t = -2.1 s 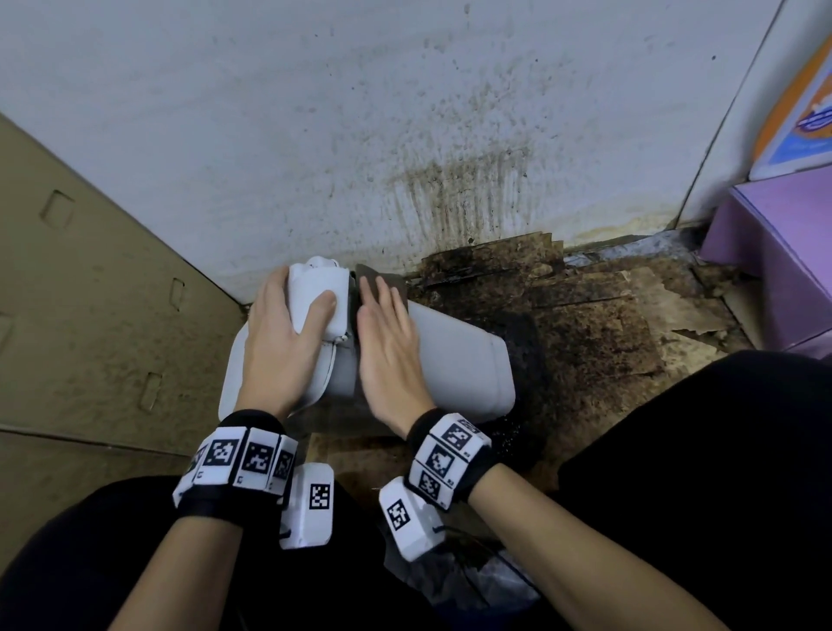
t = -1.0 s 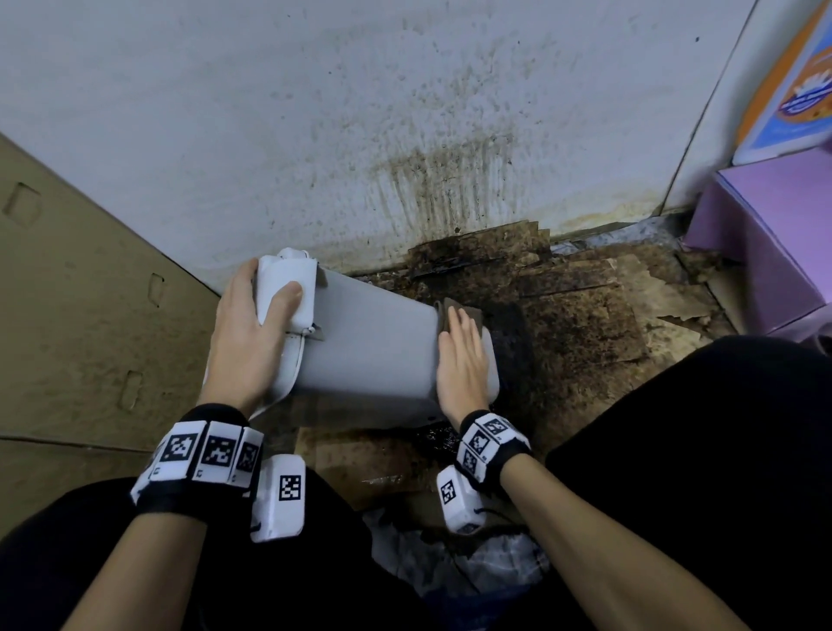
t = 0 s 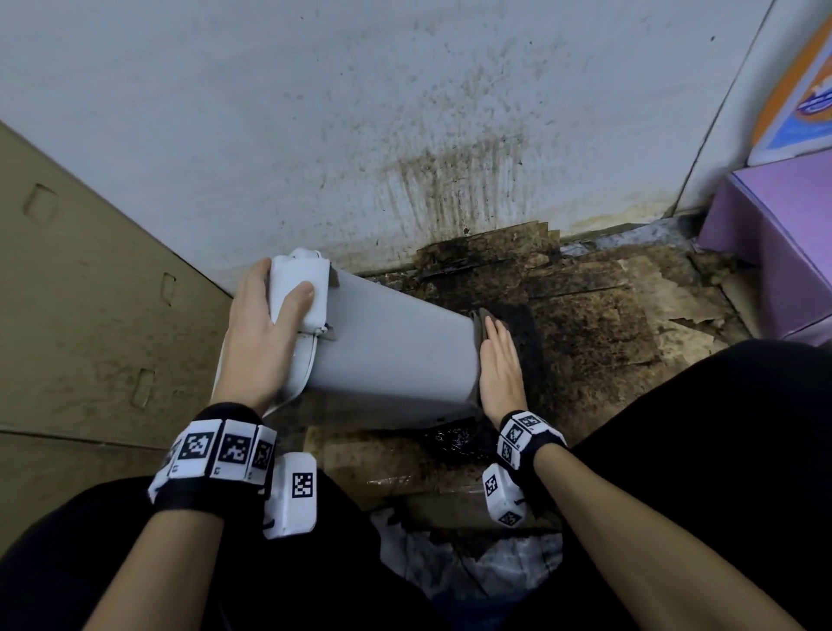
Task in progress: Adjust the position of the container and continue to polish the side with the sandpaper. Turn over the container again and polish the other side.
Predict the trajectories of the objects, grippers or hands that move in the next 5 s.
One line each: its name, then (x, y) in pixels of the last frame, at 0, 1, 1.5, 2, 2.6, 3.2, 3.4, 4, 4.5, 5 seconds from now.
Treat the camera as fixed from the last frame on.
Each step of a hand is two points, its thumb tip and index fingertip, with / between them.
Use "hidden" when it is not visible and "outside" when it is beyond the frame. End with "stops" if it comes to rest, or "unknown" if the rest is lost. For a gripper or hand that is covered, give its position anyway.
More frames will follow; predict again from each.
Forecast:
grey plastic container with white lid: (368, 341) (357, 345) (364, 342) (361, 339) (350, 347) (364, 345) (362, 345) (347, 348) (353, 353) (358, 346)
dark folded sandpaper: (484, 321) (373, 280) (456, 313) (476, 319) (360, 281) (490, 325) (493, 325) (377, 282) (387, 281) (402, 237)
left hand: (299, 282)/(271, 254) (304, 281)/(274, 253) (299, 280)/(271, 253) (299, 280)/(271, 252) (301, 283)/(271, 256) (300, 282)/(270, 254) (302, 281)/(275, 254) (305, 285)/(278, 256) (323, 284)/(294, 261) (360, 276)/(370, 263)
right hand: (488, 342)/(487, 319) (354, 315)/(359, 276) (462, 348)/(457, 317) (462, 338)/(467, 313) (368, 321)/(371, 279) (482, 341)/(495, 323) (473, 340)/(488, 322) (353, 329)/(363, 283) (399, 306)/(394, 279) (416, 270)/(414, 238)

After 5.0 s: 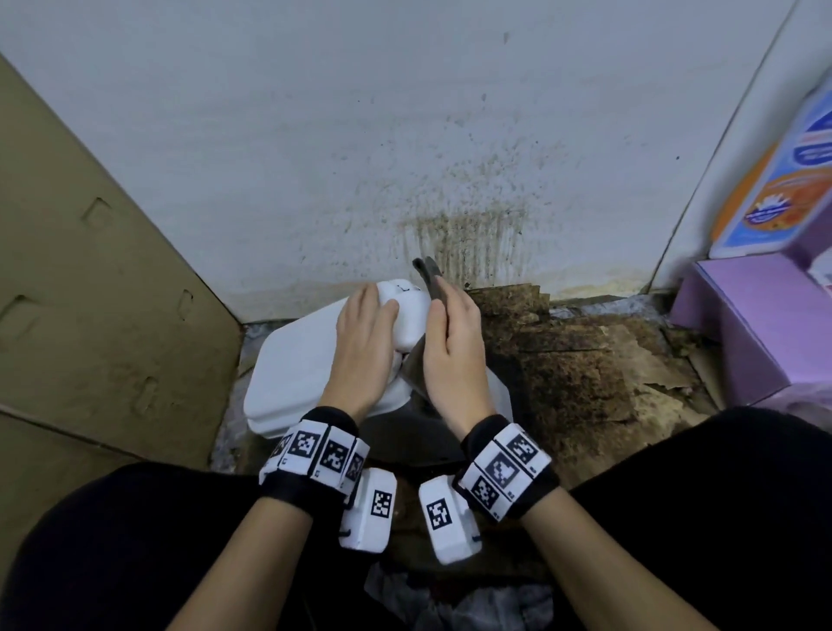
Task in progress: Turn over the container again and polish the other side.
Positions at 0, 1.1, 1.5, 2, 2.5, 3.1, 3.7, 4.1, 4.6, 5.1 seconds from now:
grey plastic container with white lid: (380, 364) (455, 385) (458, 377) (455, 381) (448, 377) (446, 376) (454, 380) (450, 382) (459, 381) (464, 379)
dark folded sandpaper: (429, 277) (569, 322) (583, 351) (599, 356) (536, 312) (528, 331) (531, 379) (521, 340) (529, 359) (538, 362)
left hand: (391, 304)/(396, 296) (372, 353)/(338, 379) (368, 327)/(356, 352) (361, 323)/(345, 347) (416, 362)/(403, 367) (441, 374)/(421, 370) (428, 353)/(404, 355) (408, 356)/(384, 368) (447, 361)/(412, 350) (455, 362)/(424, 343)
right hand: (439, 304)/(438, 279) (557, 332)/(576, 315) (573, 358)/(601, 345) (604, 364)/(608, 349) (529, 316)/(528, 294) (504, 343)/(516, 312) (518, 381)/(538, 360) (523, 343)/(522, 331) (500, 355)/(521, 332) (533, 361)/(541, 342)

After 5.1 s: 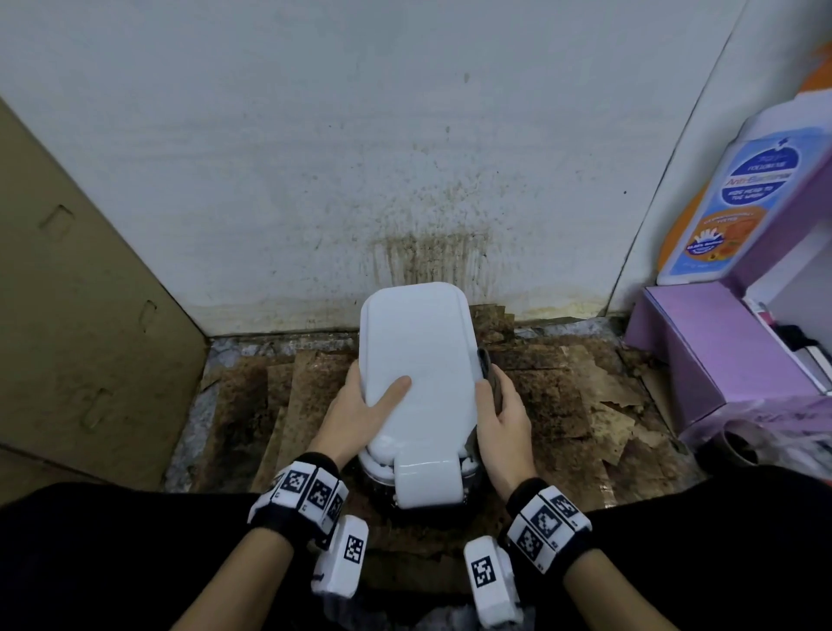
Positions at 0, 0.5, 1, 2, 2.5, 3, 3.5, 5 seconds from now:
grey plastic container with white lid: (419, 393) (398, 398) (370, 396) (358, 393) stops
dark folded sandpaper: (489, 377) (461, 375) (427, 393) (408, 399) (433, 415) (371, 387) (442, 425) (442, 426)
left hand: (409, 376)/(383, 358) (393, 370)/(369, 331) (363, 375)/(344, 340) (329, 382)/(316, 345) (313, 385)/(302, 347) stops
right hand: (483, 377)/(493, 359) (461, 383)/(457, 361) (432, 392)/(427, 372) (407, 426)/(409, 397) (425, 435)/(430, 412) (368, 425)/(368, 387) (438, 442)/(444, 422) (439, 439)/(446, 423)

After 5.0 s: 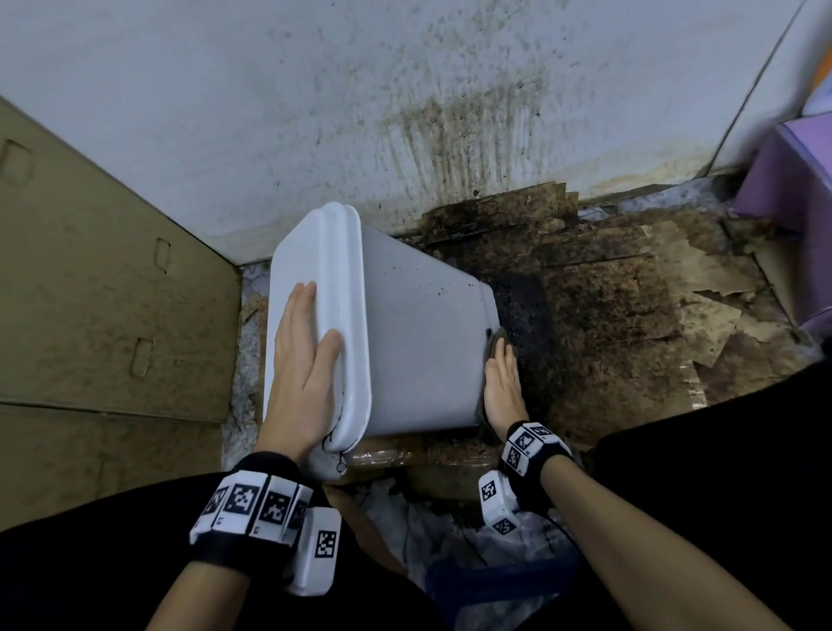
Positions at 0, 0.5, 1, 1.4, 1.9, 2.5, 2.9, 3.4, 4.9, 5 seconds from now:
dark folded sandpaper: (495, 343) (433, 325) (430, 324) (495, 346) (410, 322) (427, 321) (489, 338) (426, 327) (484, 304) (483, 303)
right hand: (493, 359)/(500, 339) (421, 354)/(424, 314) (430, 361)/(427, 322) (491, 367)/(496, 344) (397, 350)/(398, 311) (426, 365)/(425, 322) (473, 357)/(490, 337) (410, 366)/(416, 320) (482, 306)/(480, 295) (482, 308)/(479, 298)

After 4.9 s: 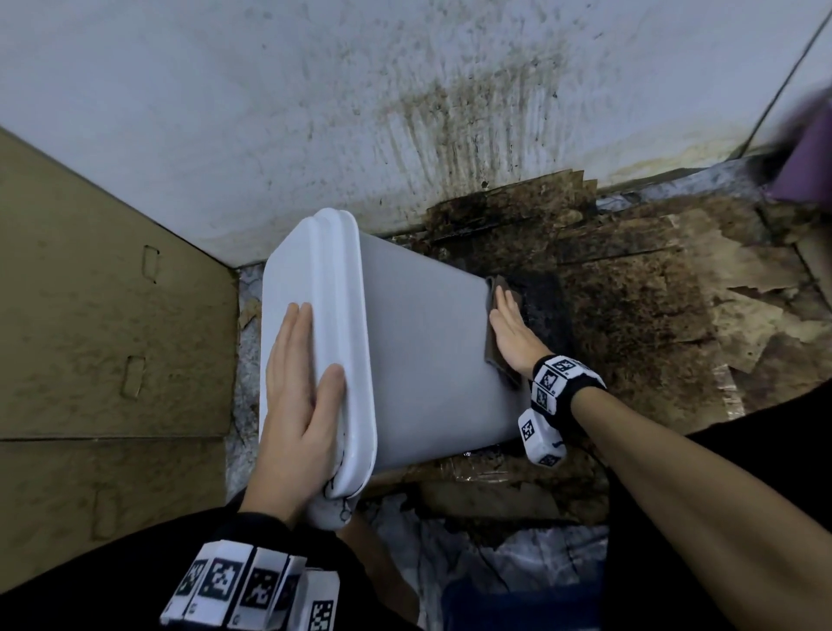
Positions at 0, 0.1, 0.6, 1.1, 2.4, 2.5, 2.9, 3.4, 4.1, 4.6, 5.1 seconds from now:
dark folded sandpaper: (498, 312) (497, 311) (397, 277) (453, 273) (416, 279) (433, 278) (498, 298) (449, 292) (467, 309) (490, 321) (424, 323)
right hand: (497, 315)/(494, 300) (496, 317)/(492, 304) (387, 312)/(387, 267) (456, 296)/(459, 266) (411, 325)/(411, 278) (426, 318)/(428, 275) (488, 312)/(494, 300) (435, 324)/(440, 287) (457, 344)/(462, 306) (475, 349)/(484, 315) (416, 372)/(420, 325)

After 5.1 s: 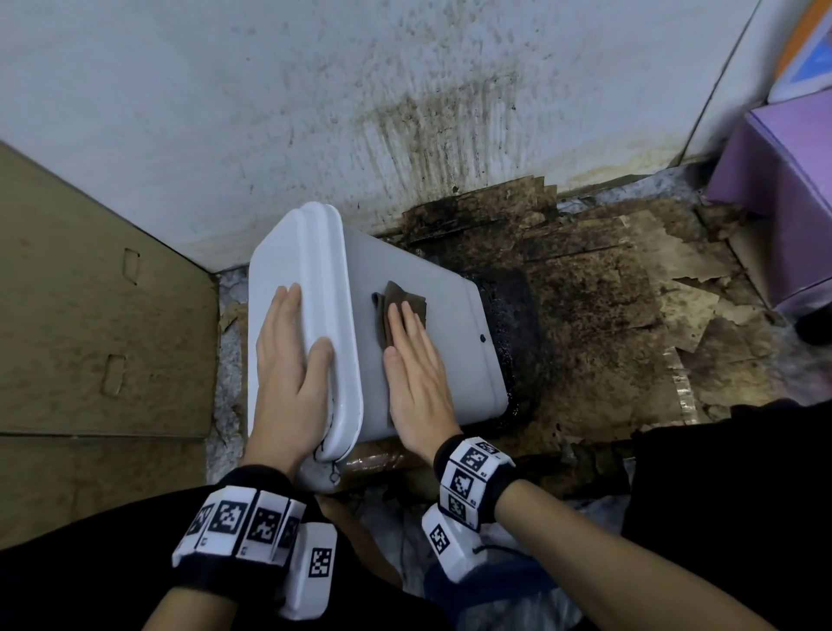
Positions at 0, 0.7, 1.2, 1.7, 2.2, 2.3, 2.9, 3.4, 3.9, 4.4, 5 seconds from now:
dark folded sandpaper: (399, 304) (488, 351) (379, 321) (437, 325) (465, 337) (449, 333) (379, 274) (442, 272) (441, 286) (379, 261) (479, 341)
left hand: (318, 341)/(293, 289) (297, 348)/(274, 296) (304, 347)/(279, 297) (309, 346)/(285, 295) (319, 340)/(294, 288) (321, 339)/(295, 287) (317, 341)/(292, 289) (320, 342)/(296, 290) (321, 338)/(295, 287) (330, 339)/(303, 286) (322, 342)/(296, 289)
right hand: (393, 349)/(396, 307) (475, 371)/(482, 353) (363, 360)/(356, 319) (433, 359)/(432, 325) (455, 352)/(459, 325) (435, 354)/(438, 323) (369, 317)/(372, 273) (439, 298)/(441, 278) (428, 292)/(434, 271) (371, 305)/(370, 266) (471, 364)/(474, 339)

